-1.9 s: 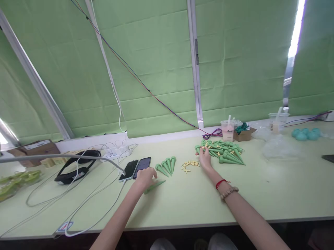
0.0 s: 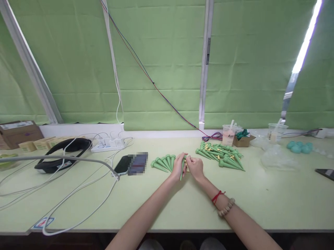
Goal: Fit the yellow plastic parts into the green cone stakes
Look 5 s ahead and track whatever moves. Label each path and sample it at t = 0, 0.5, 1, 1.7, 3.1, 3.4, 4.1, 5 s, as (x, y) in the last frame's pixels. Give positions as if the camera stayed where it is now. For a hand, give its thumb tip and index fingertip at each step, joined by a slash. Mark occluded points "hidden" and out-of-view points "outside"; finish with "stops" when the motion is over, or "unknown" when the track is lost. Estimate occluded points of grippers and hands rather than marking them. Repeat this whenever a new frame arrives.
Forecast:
green cone stake: (183, 167) (182, 168) (182, 157) (184, 158) (177, 154) (176, 154) (175, 157) (176, 161)
small yellow plastic valve: (186, 163) hidden hidden hidden (180, 156) (181, 158) (181, 160) (182, 163)
left hand: (185, 152)/(189, 156) (186, 153)/(189, 155) (188, 153)/(183, 149) (190, 152)/(188, 156) (180, 147)/(180, 151) (182, 149)/(181, 150) (181, 150)/(181, 154) (181, 153)/(181, 157)
right hand: (188, 156)/(188, 169) (188, 156)/(188, 168) (188, 155)/(185, 166) (189, 155)/(190, 166) (181, 154)/(181, 157) (181, 156)/(182, 159) (180, 160)/(183, 161) (181, 160)/(182, 162)

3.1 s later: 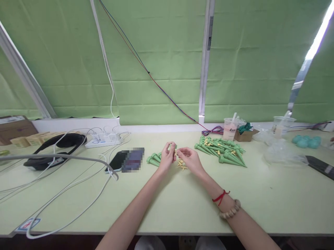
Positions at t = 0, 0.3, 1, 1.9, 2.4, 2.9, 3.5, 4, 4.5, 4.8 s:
green cone stake: (173, 151) (172, 150) (171, 153) (172, 157) (173, 156) (171, 157) stops
small yellow plastic valve: (176, 153) (177, 155) (178, 157) (179, 159) (179, 160) (179, 160) (179, 159) (179, 161) (184, 165) (178, 161)
left hand: (176, 143)/(176, 147) (179, 145)/(178, 147) (178, 146)/(178, 150) (178, 149)/(178, 154) (178, 149)/(178, 154) (176, 150)/(176, 154) (177, 150)/(178, 154) (177, 150)/(177, 154) (172, 149)/(176, 153) (174, 149)/(177, 153)
right hand: (177, 151)/(178, 154) (177, 153)/(179, 156) (176, 157)/(180, 158) (177, 157)/(179, 158) (178, 156)/(179, 159) (179, 157)/(181, 158) (178, 159)/(180, 157) (177, 161)/(179, 160) (185, 163)/(187, 164) (178, 159)/(178, 161)

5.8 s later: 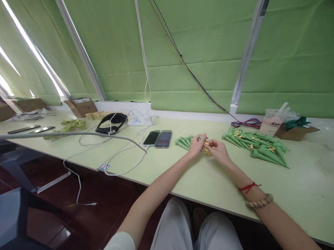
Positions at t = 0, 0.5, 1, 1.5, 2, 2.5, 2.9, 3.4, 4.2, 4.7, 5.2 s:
right hand: (202, 142)/(204, 145) (205, 140)/(204, 142) (205, 143)/(208, 145) (207, 141)/(206, 145) (204, 144)/(204, 146) (203, 145)/(205, 147) (201, 145)/(204, 148) (200, 146)/(201, 149) (203, 143)/(197, 144) (202, 141)/(198, 146) (200, 144)/(201, 146)

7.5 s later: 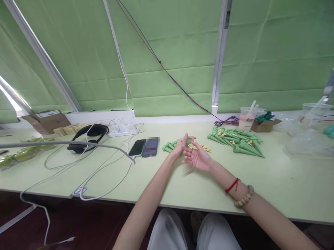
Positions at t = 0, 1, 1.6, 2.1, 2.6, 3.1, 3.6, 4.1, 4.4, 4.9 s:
green cone stake: (187, 143) hidden (188, 144) (191, 142) (189, 143) (191, 145) (189, 142) (190, 146) (187, 144) (179, 145)
right hand: (190, 142)/(181, 148) (187, 148)/(184, 149) (188, 145)/(186, 149) (189, 145)/(190, 151) (189, 145)/(189, 147) (189, 150)/(190, 154) (187, 148)/(189, 153) (185, 151)/(186, 154) (186, 149)/(189, 154) (196, 143)/(193, 146)

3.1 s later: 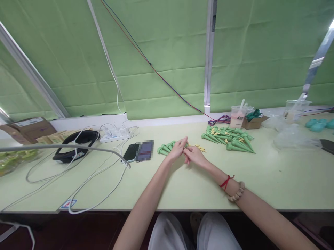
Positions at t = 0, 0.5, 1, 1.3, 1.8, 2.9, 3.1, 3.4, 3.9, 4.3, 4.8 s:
green cone stake: (185, 147) (183, 145) (183, 149) (181, 146) (173, 147) (170, 158) (170, 159) (171, 159) (159, 167) stops
left hand: (188, 137)/(188, 146) (184, 134)/(186, 144) (188, 138)/(186, 148) (184, 136)/(183, 146) (171, 134)/(173, 140) (161, 146)/(158, 144) (167, 143)/(158, 142) (162, 146)/(160, 144) (178, 139)/(177, 138) (192, 150)/(195, 148) (181, 158)/(183, 151)
right hand: (184, 151)/(185, 156) (181, 150)/(183, 155) (180, 153)/(181, 156) (181, 151)/(184, 156) (191, 144)/(188, 147) (216, 142)/(227, 135) (219, 144)/(224, 137) (227, 142)/(224, 137) (226, 138)/(223, 131) (217, 142)/(226, 137) (212, 135)/(216, 136)

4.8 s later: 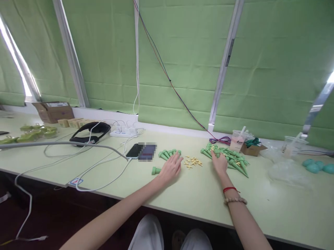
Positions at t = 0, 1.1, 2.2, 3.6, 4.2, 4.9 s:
green cone stake: (217, 153) (188, 153) (186, 157) (188, 160) (183, 162) (180, 160)
left hand: (180, 165)/(183, 160) (187, 147)/(188, 150) (185, 149)/(188, 153) (195, 152)/(193, 161) (189, 146)/(189, 151) (189, 148)/(186, 159)
right hand: (212, 151)/(215, 154) (189, 156)/(189, 148) (189, 154)/(190, 166) (192, 155)/(193, 164) (189, 151)/(189, 162) (186, 155)/(187, 160)

